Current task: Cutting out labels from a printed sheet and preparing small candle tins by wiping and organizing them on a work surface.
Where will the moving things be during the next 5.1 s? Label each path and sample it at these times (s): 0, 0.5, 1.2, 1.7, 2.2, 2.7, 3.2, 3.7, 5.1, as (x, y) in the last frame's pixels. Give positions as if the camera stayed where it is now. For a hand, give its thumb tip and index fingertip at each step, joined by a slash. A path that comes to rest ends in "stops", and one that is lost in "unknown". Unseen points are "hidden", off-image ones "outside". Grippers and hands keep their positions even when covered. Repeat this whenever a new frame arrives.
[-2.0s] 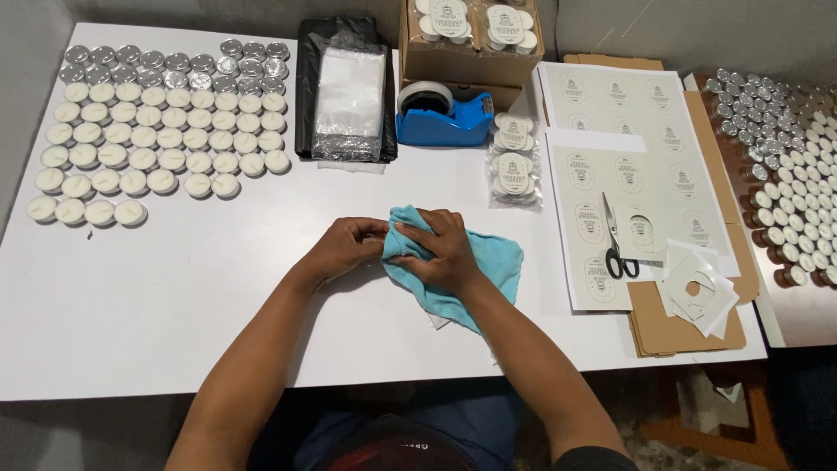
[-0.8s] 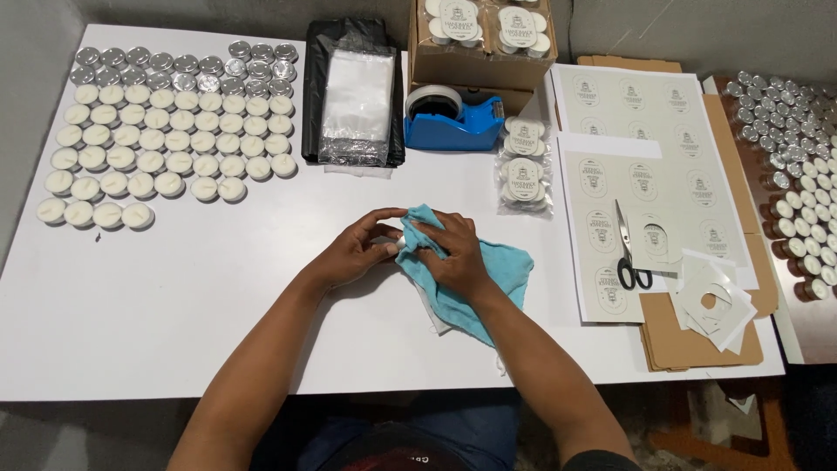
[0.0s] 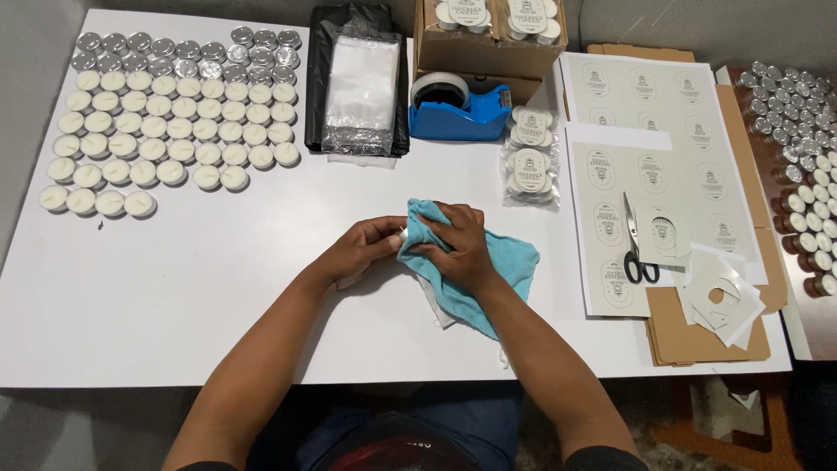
turquoise cloth: (471, 266) (476, 265) (472, 262) (474, 265) (485, 270) (518, 274) (519, 271) (520, 273) (527, 299)
white tealight candle in tin: (404, 237) (408, 229) (404, 231) (406, 230) (406, 210) (465, 161) (471, 157) stops
white tealight candle in tin: (234, 178) (234, 178) (234, 178) (234, 178) (234, 178) (234, 178) (234, 178) (234, 178) (375, 182)
left hand: (404, 240)/(420, 222) (404, 231)/(416, 203) (404, 229)/(416, 202) (408, 234)/(419, 211) (407, 219)/(402, 194) (464, 170)/(460, 144) (459, 174)/(447, 146) (307, 216)/(289, 196) (378, 190)/(364, 169)
right hand: (412, 245)/(416, 216) (416, 236)/(423, 213) (405, 246)/(416, 216) (418, 240)/(421, 214) (427, 244)/(428, 221) (472, 255)/(470, 244) (471, 254)/(468, 242) (476, 251)/(474, 242) (489, 263)/(504, 237)

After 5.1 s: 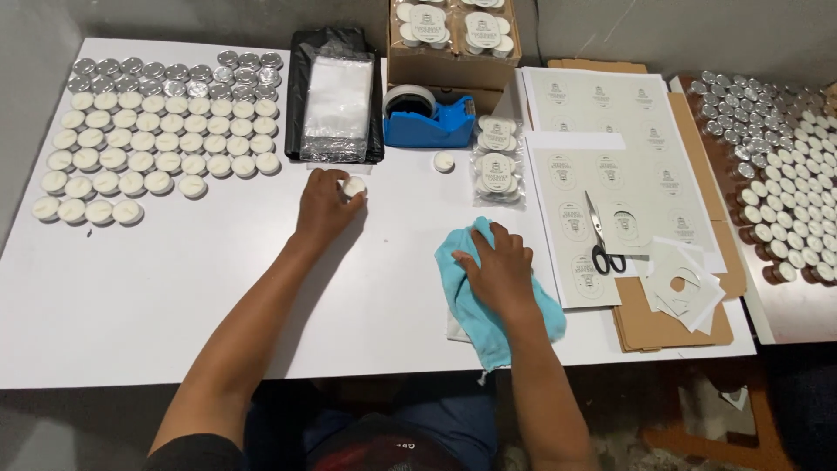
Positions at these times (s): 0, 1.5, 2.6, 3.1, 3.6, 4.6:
turquoise cloth: (498, 292) (444, 289) (418, 280) (415, 280) (416, 281) (444, 286)
white tealight candle in tin: (353, 187) (344, 241) (356, 256) (349, 253) (354, 251) (334, 226)
left hand: (357, 195)/(342, 176) (343, 254)/(341, 236) (353, 267)/(354, 250) (354, 265)/(362, 247) (351, 254)/(359, 238) (333, 232)/(332, 213)
right hand: (461, 259)/(476, 235) (399, 255)/(392, 243) (359, 268)/(355, 240) (357, 273)/(355, 237) (370, 260)/(355, 247) (392, 264)/(389, 248)

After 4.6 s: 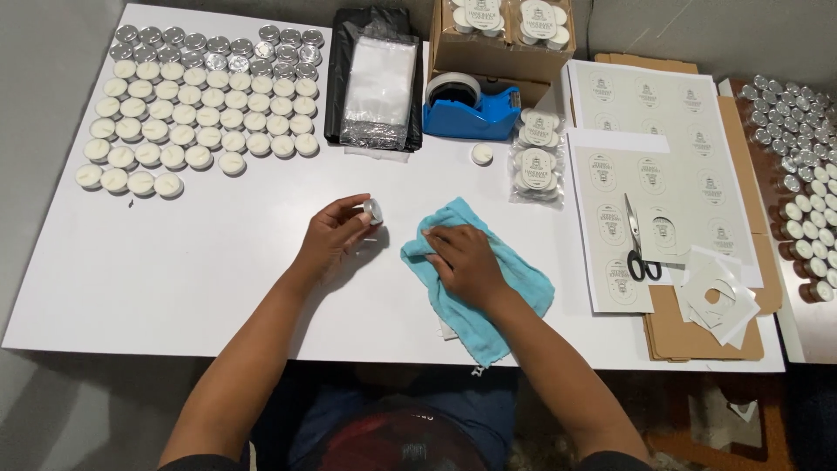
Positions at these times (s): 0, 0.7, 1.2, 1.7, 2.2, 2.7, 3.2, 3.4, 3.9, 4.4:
turquoise cloth: (479, 280) (545, 327) (546, 326) (541, 326) (503, 310) (489, 300) (475, 287) (473, 287) (467, 280) (462, 276)
white tealight candle in tin: (373, 212) (440, 174) (461, 149) stops
white tealight candle in tin: (169, 186) (169, 186) (169, 186) (169, 186) (169, 186) (173, 186) (276, 210) (329, 213) (401, 227) (399, 241)
left hand: (372, 218)/(371, 198) (440, 181)/(433, 155) (462, 160)/(453, 135) (383, 204)/(376, 189) (198, 203)/(170, 188) (182, 193)/(165, 183) (283, 219)/(265, 205) (336, 224)/(320, 208) (405, 237)/(402, 225) (406, 249)/(407, 235)
right hand: (428, 255)/(425, 238) (506, 287)/(521, 271) (507, 286)/(518, 274) (505, 288)/(513, 271) (458, 282)/(460, 261) (437, 278)/(437, 263) (421, 268)/(419, 258) (424, 260)/(421, 252) (426, 243)/(422, 226) (408, 253)/(406, 230)

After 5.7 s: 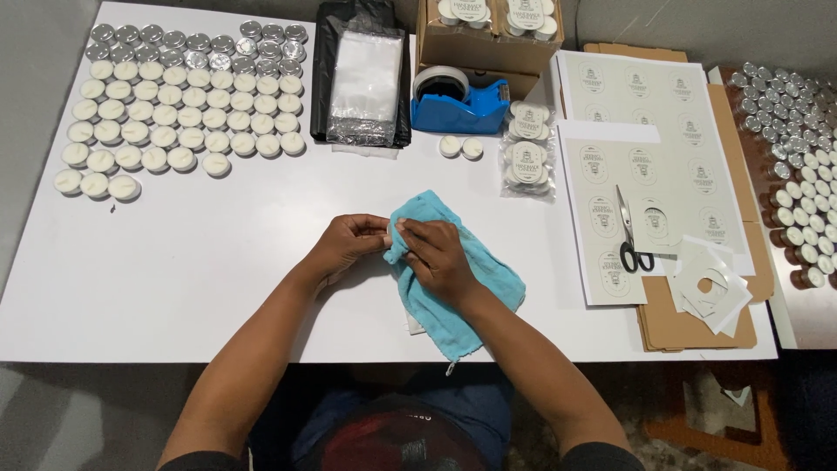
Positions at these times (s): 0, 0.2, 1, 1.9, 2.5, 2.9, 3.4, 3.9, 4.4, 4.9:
turquoise cloth: (454, 273) (455, 273) (528, 322) (540, 331) (486, 294) (478, 288) (480, 287) (476, 288) (496, 289) (486, 282)
white tealight candle in tin: (388, 239) (389, 232) (422, 192) (471, 173) stops
white tealight candle in tin: (123, 187) (123, 187) (123, 187) (123, 187) (123, 187) (123, 187) (134, 189) (184, 203) (355, 196) (413, 228)
left hand: (393, 243)/(392, 227) (392, 243)/(391, 223) (424, 202)/(418, 179) (451, 198)/(441, 170) (246, 220)/(226, 216) (151, 202)/(102, 188) (147, 199)/(123, 192) (191, 208)/(168, 197) (357, 207)/(350, 184) (413, 238)/(411, 214)
right hand: (405, 249)/(396, 226) (406, 244)/(395, 220) (485, 291)/(484, 271) (498, 294)/(499, 276) (432, 269)/(425, 249) (427, 267)/(418, 247) (425, 266)/(419, 246) (426, 268)/(418, 249) (453, 251)/(447, 235) (443, 248)/(435, 231)

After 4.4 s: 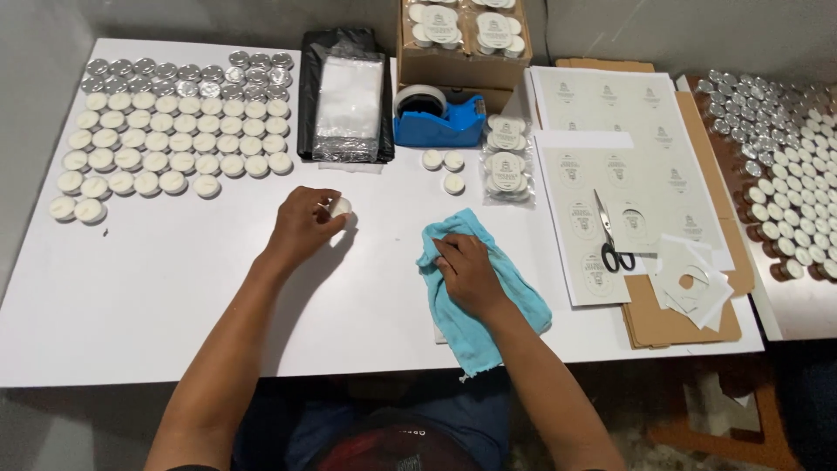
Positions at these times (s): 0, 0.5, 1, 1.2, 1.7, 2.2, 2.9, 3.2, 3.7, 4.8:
turquoise cloth: (481, 293) (469, 285) (463, 285) (464, 285) (465, 286) (466, 285) (468, 287) (493, 308) (518, 319) (518, 319)
white tealight candle in tin: (340, 208) (397, 237) (401, 251) (400, 254) (403, 247) (404, 240) (405, 239) (401, 217) (429, 179) (427, 183)
left hand: (342, 218)/(335, 197) (397, 246)/(395, 224) (401, 262)/(406, 238) (401, 261)/(407, 241) (398, 262)/(405, 240) (402, 256)/(401, 230) (405, 254)/(403, 229) (403, 225)/(401, 203) (435, 191)/(430, 164) (419, 206)/(417, 172)
right hand: (438, 257)/(432, 243) (427, 254)/(418, 238) (420, 255)/(403, 238) (417, 257)/(404, 240) (409, 259)/(403, 233) (420, 257)/(409, 239) (421, 258)/(410, 243) (447, 281)/(439, 263) (474, 291)/(469, 274) (476, 288)/(472, 270)

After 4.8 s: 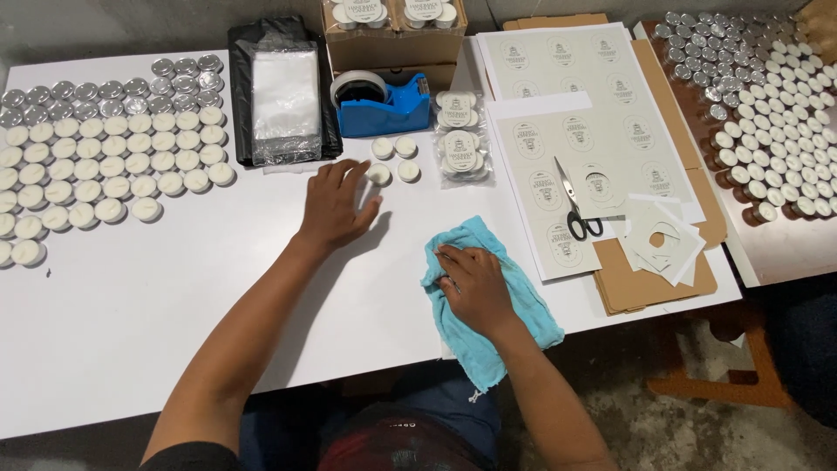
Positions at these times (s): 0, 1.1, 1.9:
left hand: (375, 200)/(368, 165) (279, 146)/(283, 129) (271, 148)/(279, 163)
right hand: (443, 277)/(438, 259) (446, 253)/(449, 233) (450, 256)/(450, 232)

